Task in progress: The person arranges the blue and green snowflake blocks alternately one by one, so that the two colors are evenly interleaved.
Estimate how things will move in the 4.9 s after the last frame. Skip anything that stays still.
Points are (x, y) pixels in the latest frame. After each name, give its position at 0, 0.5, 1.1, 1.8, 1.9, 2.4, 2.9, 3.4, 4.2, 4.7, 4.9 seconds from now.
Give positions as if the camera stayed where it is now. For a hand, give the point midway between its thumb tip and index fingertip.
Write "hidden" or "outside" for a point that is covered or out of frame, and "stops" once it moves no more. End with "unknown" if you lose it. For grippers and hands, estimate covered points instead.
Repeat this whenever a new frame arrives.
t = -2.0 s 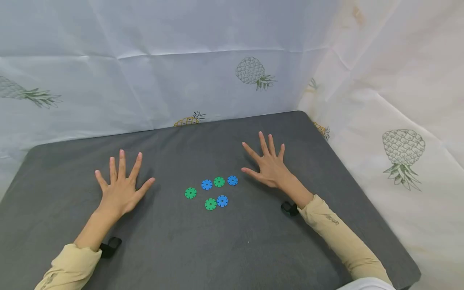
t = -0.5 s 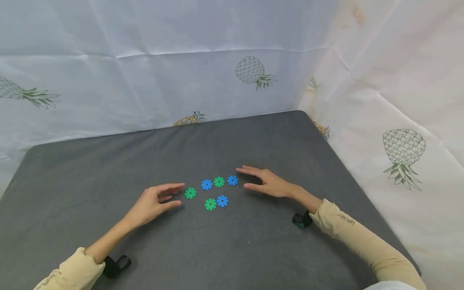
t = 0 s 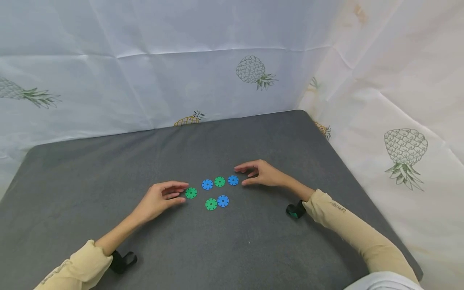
green snowflake block: (191, 193) (191, 193) (192, 193) (190, 192) (190, 192) (190, 189) (186, 186) (187, 178) (187, 163) (184, 156) (183, 155)
left hand: (185, 196) (185, 194) (190, 195) (189, 193) (189, 193) (187, 192) (184, 189) (184, 179) (185, 163) (182, 157) (180, 155)

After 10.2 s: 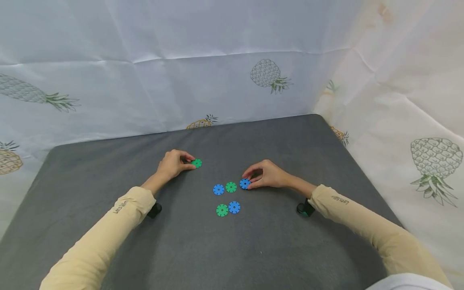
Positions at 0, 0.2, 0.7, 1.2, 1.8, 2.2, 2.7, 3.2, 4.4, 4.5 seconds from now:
blue snowflake block: (245, 184) (245, 184) (244, 184) (244, 184) (245, 182) (246, 181) (248, 172) (246, 166) (236, 152) (235, 152)
right hand: (246, 185) (246, 184) (244, 185) (244, 186) (244, 185) (246, 182) (248, 173) (247, 167) (237, 153) (236, 153)

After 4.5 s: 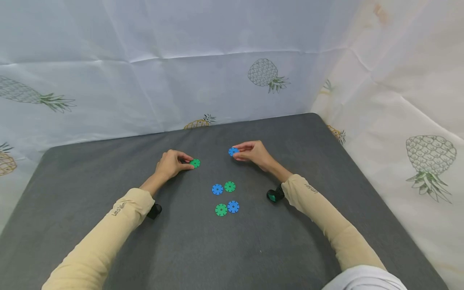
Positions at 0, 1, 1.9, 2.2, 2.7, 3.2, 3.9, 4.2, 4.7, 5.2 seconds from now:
blue snowflake block: (233, 151) (225, 150) (213, 151) (210, 152) (211, 155) (209, 157) (208, 160) stops
right hand: (234, 153) (225, 151) (212, 151) (209, 152) (209, 155) (207, 157) (205, 160) stops

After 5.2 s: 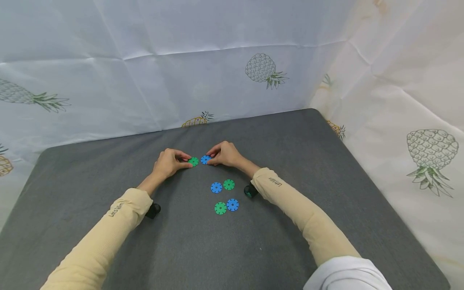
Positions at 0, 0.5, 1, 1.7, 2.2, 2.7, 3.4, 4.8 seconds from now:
right hand: (206, 160) (204, 160) (204, 160) (218, 157) (227, 169) (230, 182) (235, 196) (230, 184)

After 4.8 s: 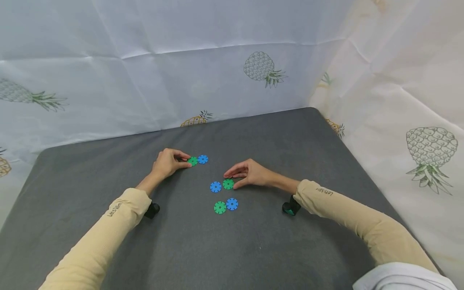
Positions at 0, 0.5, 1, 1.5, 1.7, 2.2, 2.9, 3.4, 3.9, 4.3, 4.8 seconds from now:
green snowflake block: (228, 184) (228, 184) (228, 185) (232, 179) (235, 174) (239, 168) (240, 158) (236, 154) (232, 152) (226, 153) (224, 152)
right hand: (229, 184) (228, 185) (227, 186) (233, 179) (236, 175) (241, 168) (242, 158) (237, 153) (232, 152) (227, 152) (224, 152)

